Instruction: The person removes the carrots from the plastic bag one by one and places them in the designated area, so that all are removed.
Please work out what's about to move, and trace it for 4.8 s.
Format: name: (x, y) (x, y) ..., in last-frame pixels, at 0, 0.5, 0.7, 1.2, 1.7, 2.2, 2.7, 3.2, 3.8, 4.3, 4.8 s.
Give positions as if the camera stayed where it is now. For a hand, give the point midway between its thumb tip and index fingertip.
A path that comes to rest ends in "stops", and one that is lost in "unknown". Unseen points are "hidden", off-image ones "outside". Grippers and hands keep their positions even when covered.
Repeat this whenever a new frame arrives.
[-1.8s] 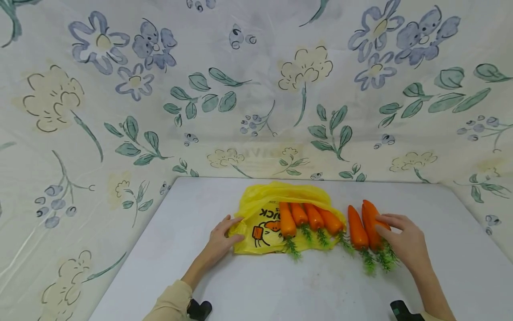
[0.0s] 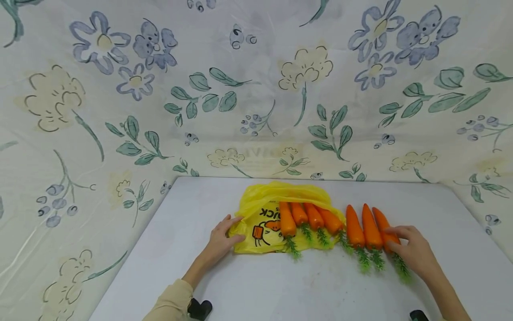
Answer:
right hand: (371, 235) (370, 235) (370, 233) (369, 230) (357, 226) (345, 223) (331, 222) (311, 225) (294, 226) (283, 222) (271, 224)

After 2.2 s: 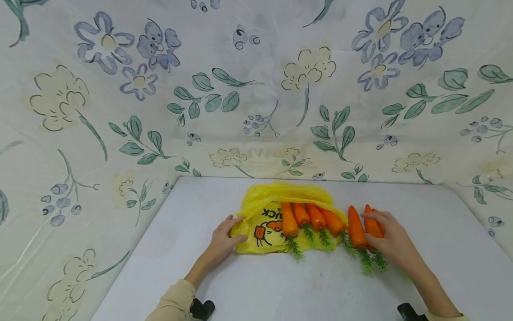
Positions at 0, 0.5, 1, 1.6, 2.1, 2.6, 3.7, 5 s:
right hand: (347, 224) (333, 223) (313, 226) (296, 226) (285, 222) (273, 224) (268, 231) (267, 234)

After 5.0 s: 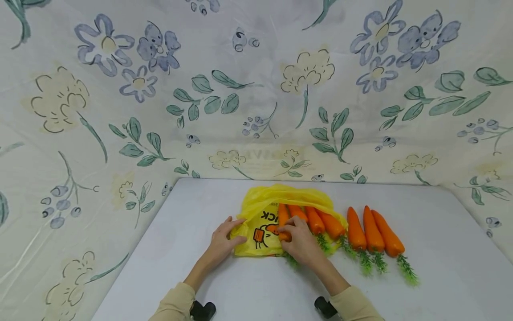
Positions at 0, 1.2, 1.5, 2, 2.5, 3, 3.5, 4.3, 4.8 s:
orange toy carrot with green leaves: (285, 222) (286, 226) (287, 228) (288, 228) (287, 229) (284, 229) (282, 228) (291, 224) (299, 220)
right hand: (267, 235) (271, 235) (272, 237) (273, 243) (273, 243) (271, 242) (272, 242) (281, 237) (290, 234)

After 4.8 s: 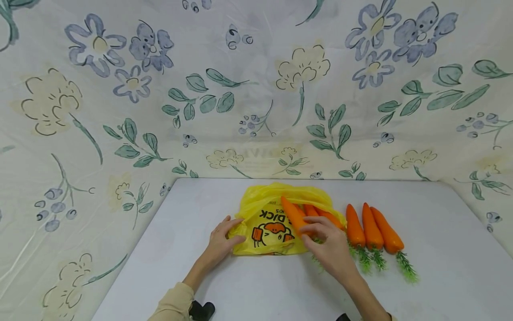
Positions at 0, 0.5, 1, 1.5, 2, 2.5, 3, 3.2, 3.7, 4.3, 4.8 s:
orange toy carrot with green leaves: (297, 218) (311, 217) (334, 211) (356, 212) (385, 214) (401, 221) (402, 226) stops
right hand: (287, 233) (302, 227) (325, 221) (346, 220) (374, 219) (390, 223) (392, 231) (392, 234) (390, 235) (389, 235) (387, 231)

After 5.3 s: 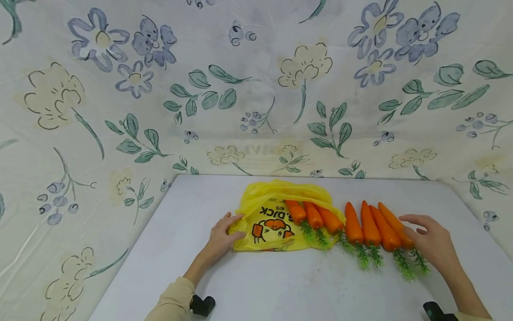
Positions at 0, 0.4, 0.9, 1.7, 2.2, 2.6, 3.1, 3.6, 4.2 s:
right hand: (385, 222) (375, 217) (364, 217) (338, 214) (324, 216) (317, 214) (299, 216) (285, 217) (278, 216)

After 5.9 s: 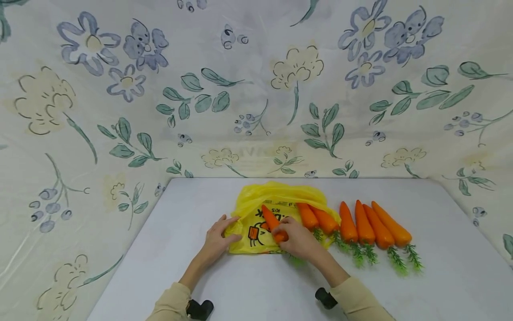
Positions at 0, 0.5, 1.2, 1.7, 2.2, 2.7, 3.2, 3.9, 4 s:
orange toy carrot with green leaves: (273, 223) (273, 224) (271, 226) (274, 229) (282, 225) (292, 220) (301, 214) (311, 210) (314, 209)
right hand: (263, 240) (263, 240) (262, 241) (265, 243) (274, 240) (285, 232) (293, 227) (304, 222) (306, 221)

